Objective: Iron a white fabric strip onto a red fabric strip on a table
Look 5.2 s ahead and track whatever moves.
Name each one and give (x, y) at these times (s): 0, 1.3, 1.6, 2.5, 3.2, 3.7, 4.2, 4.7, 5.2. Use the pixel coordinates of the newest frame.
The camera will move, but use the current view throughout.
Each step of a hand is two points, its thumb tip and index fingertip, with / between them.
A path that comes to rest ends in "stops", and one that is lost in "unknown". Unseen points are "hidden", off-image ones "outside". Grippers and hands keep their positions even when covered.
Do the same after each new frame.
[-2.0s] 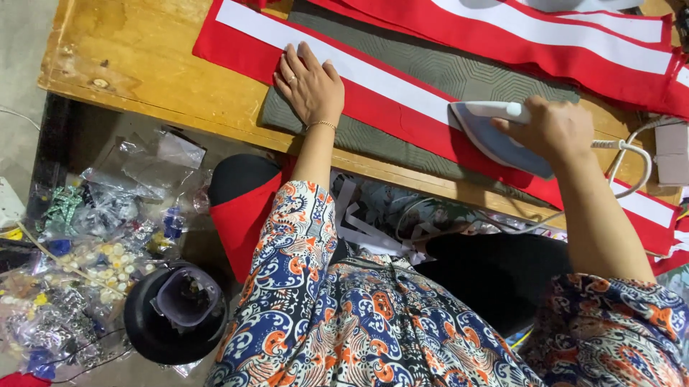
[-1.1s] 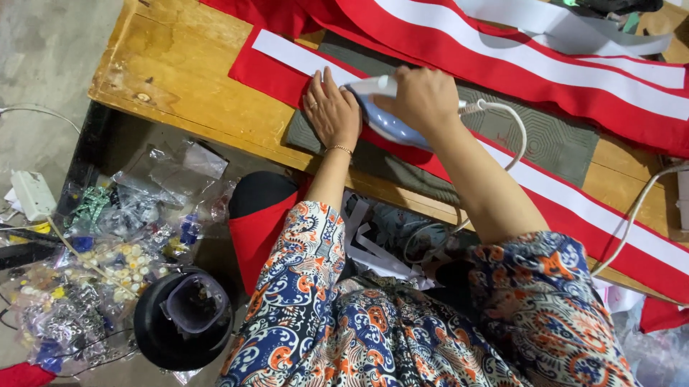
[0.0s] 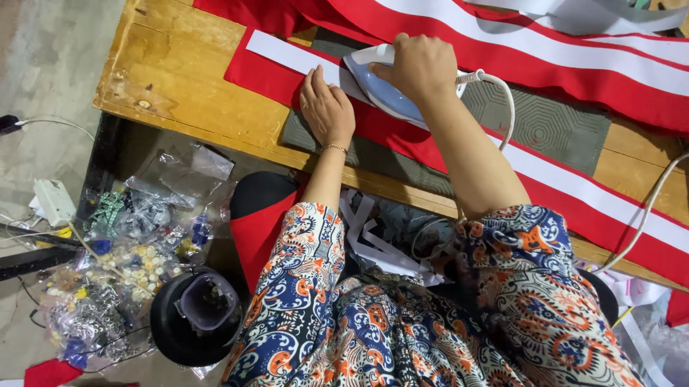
blue and white electric iron: (394, 84) (418, 106) (545, 172) (396, 100) (582, 196) (435, 123) (442, 127) (560, 179) (419, 110)
left hand: (329, 86)/(320, 66) (342, 76)/(321, 63) (347, 85)/(329, 69) (337, 80)/(317, 64) (348, 87)/(322, 65) (337, 83)/(318, 64) (344, 82)/(319, 63) (354, 84)/(319, 62) (336, 82)/(318, 62)
right hand: (370, 66)/(406, 56) (397, 94)/(430, 81) (533, 158)/(574, 156) (378, 89)/(412, 73) (574, 183)/(619, 177) (420, 112)/(457, 100) (426, 118)/(463, 104) (555, 171)/(600, 165) (402, 101)/(438, 84)

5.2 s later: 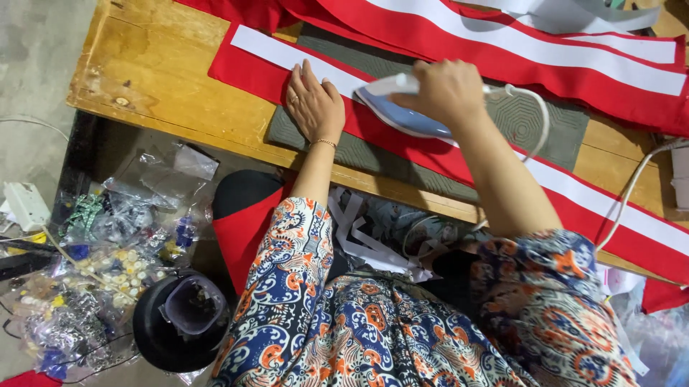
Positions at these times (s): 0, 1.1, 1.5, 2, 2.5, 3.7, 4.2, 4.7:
blue and white electric iron: (406, 106) (536, 168) (404, 104) (455, 123) (551, 178) (529, 169) (482, 148) (391, 101)
right hand: (389, 98)/(424, 81) (531, 158)/(573, 153) (385, 94)/(420, 80) (437, 105)/(471, 104) (548, 166)/(588, 164) (521, 155)/(556, 156) (472, 141)/(512, 132) (371, 90)/(402, 74)

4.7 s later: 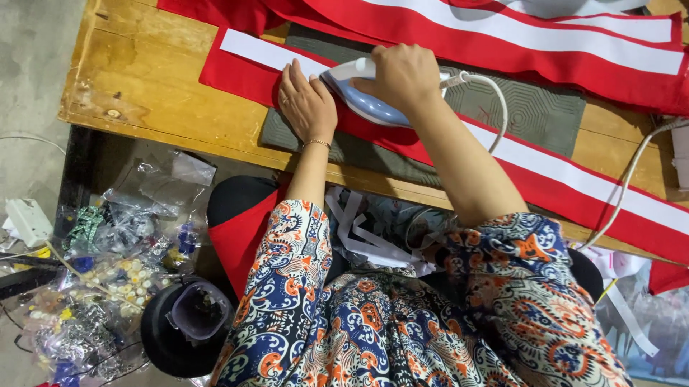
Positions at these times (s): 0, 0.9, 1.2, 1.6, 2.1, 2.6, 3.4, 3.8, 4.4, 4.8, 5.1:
blue and white electric iron: (372, 91) (444, 141) (355, 94) (436, 134) (532, 176) (423, 99) outside outside outside (659, 142) (659, 142)
red fabric strip: (444, 145) (444, 145) (444, 145) (444, 145) (444, 145) (444, 145) (444, 145) (444, 145) (444, 145) (444, 145) (460, 140)
white fabric strip: (474, 134) (474, 134) (474, 134) (474, 134) (474, 134) (474, 134) (474, 134) (474, 134) (474, 134) (474, 134) (461, 125)
left hand: (310, 77)/(295, 60) (320, 83)/(300, 61) (313, 79)/(295, 60) (321, 83)/(297, 60) (321, 83)/(299, 61) (321, 84)/(296, 59) (319, 78)/(299, 57) (320, 76)/(303, 57) (325, 79)/(306, 58) (333, 76)/(311, 56) (335, 75)/(315, 57)
right hand: (351, 82)/(382, 64) (450, 122)/(480, 94) (352, 80)/(383, 60) (417, 109)/(457, 97) (522, 149)/(560, 138) (383, 86)/(417, 75) (683, 108)/outside (649, 145)/(681, 141) (625, 152)/(662, 153) (494, 124)/(501, 110) (502, 128)/(502, 128)

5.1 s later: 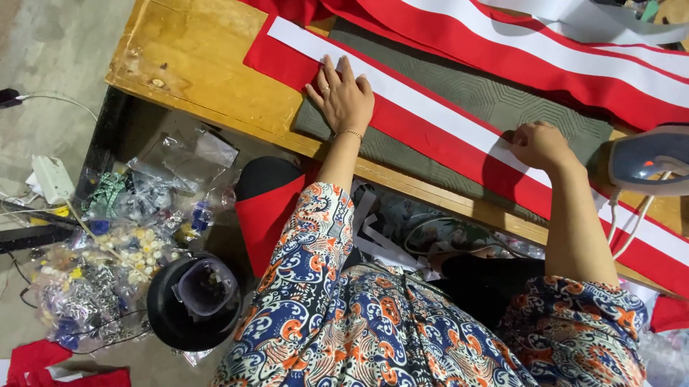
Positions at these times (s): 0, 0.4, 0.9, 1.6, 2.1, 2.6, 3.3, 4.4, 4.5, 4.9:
red fabric strip: (474, 154) (490, 164) (521, 184) (512, 186) (508, 190) (516, 194) (508, 191) stops
white fabric strip: (478, 137) (500, 148) (532, 168) (533, 170) (540, 181) (512, 168) (507, 169) (513, 173) stops
left hand: (361, 76)/(344, 57) (365, 77)/(349, 58) (369, 80)/(351, 63) (369, 64)/(344, 53) (339, 71)/(339, 65) (350, 66)/(333, 72) (340, 59)/(336, 71) (342, 70)/(346, 67) (344, 70)/(346, 67) (341, 69)/(345, 54)
right hand: (517, 146)/(517, 146) (540, 155)/(536, 150) (564, 168)/(567, 163) (461, 165)/(476, 141) (472, 163)/(472, 150) (519, 176)/(514, 152) (395, 146)/(424, 112) (403, 154)/(429, 117) stops

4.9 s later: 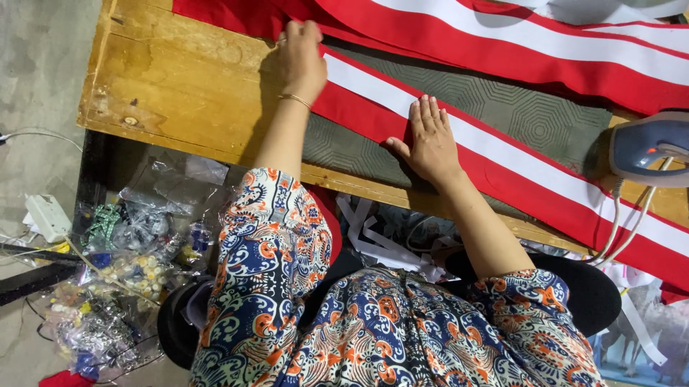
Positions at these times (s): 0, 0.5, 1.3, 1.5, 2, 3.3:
blue and white electric iron: (652, 149) (652, 149) (671, 126) (671, 74) (429, 130) (329, 96)
left hand: (316, 58)/(318, 41) (410, 98)/(389, 67) (389, 88)/(346, 53) (387, 86)/(344, 53) (362, 83)/(343, 57) (290, 43)/(291, 14)
right hand: (388, 141)/(416, 101) (408, 146)/(430, 104) (631, 150)/(686, 155) (663, 91)/outside (422, 95)/(449, 78) (344, 62)/(346, 42)

